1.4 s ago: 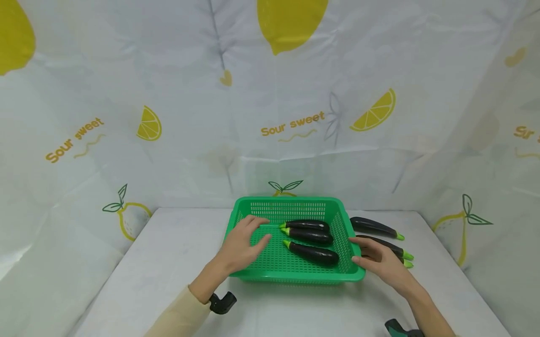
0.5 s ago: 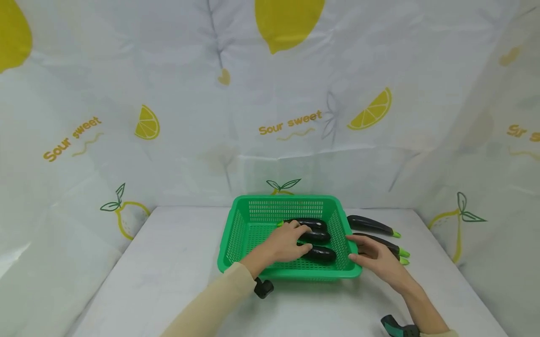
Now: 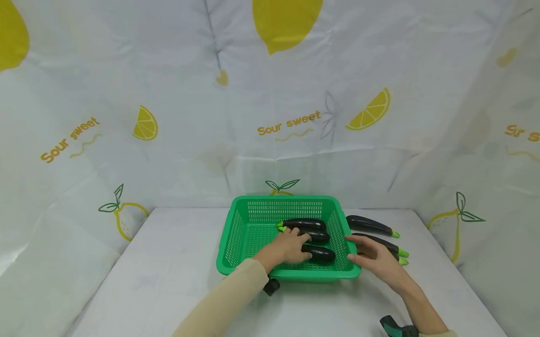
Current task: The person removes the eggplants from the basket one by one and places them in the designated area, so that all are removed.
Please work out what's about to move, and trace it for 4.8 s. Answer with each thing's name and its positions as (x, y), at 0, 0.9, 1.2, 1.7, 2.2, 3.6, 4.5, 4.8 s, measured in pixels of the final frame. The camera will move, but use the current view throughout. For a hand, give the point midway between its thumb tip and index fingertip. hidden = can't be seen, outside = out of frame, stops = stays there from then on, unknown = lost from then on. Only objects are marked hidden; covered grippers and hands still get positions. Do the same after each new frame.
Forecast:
dark purple eggplant: (313, 254) (307, 248) (300, 245) (290, 235) (277, 227) (212, 210) (207, 226) (209, 232)
left hand: (319, 249) (314, 249) (308, 247) (297, 237) (279, 229) (216, 213) (210, 229) (211, 234)

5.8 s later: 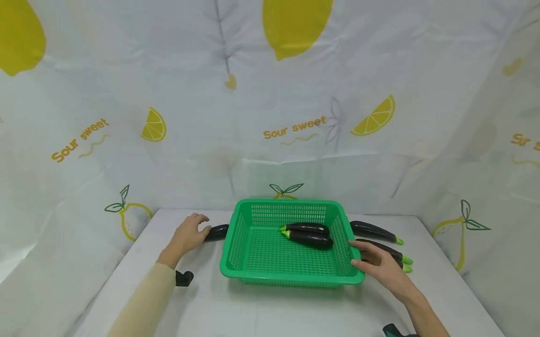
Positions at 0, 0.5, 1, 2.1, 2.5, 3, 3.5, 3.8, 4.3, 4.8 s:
dark purple eggplant: (310, 240) (310, 240) (310, 240) (310, 240) (310, 240) (310, 240) (313, 241) (313, 240) (312, 241) (306, 222)
left hand: (214, 224) (226, 211) (249, 203) (297, 203) (306, 216) (316, 231) (318, 240) (318, 240) (318, 240) (312, 221)

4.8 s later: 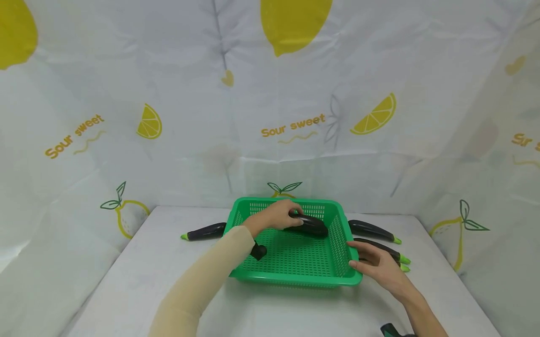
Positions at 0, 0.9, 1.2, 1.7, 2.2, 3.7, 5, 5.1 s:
dark purple eggplant: (304, 222) (280, 210) (264, 209) (229, 210) (209, 215) (208, 242) (207, 246) (207, 246)
left hand: (310, 220) (283, 209) (267, 208) (233, 210) (211, 216) (214, 242) (267, 203) (274, 203)

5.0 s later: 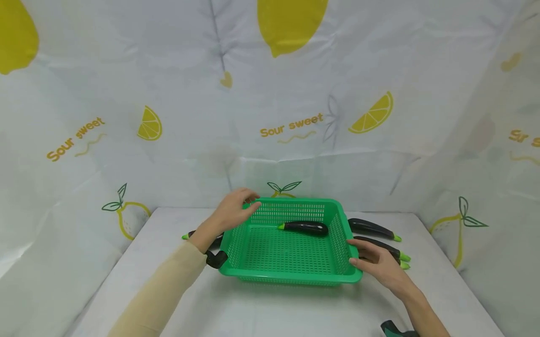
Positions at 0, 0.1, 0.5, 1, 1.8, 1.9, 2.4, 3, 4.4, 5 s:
dark purple eggplant: (305, 227) (305, 227) (305, 227) (305, 227) (309, 228) (309, 228) (309, 232) (304, 220) (267, 214) (232, 216)
left hand: (267, 202) (273, 202) (294, 203) (310, 210) (317, 226) (317, 228) (316, 231) (310, 218) (271, 212) (235, 215)

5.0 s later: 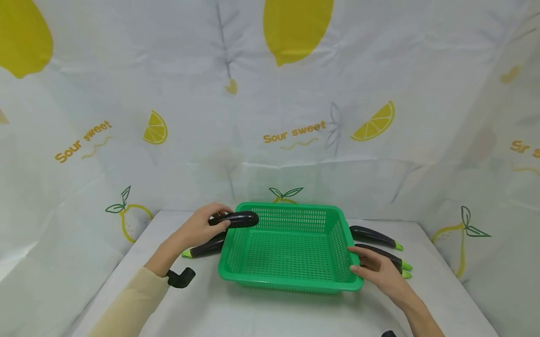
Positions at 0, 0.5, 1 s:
dark purple eggplant: (234, 220) (209, 228) (203, 246)
left hand: (237, 218) (210, 228) (204, 247)

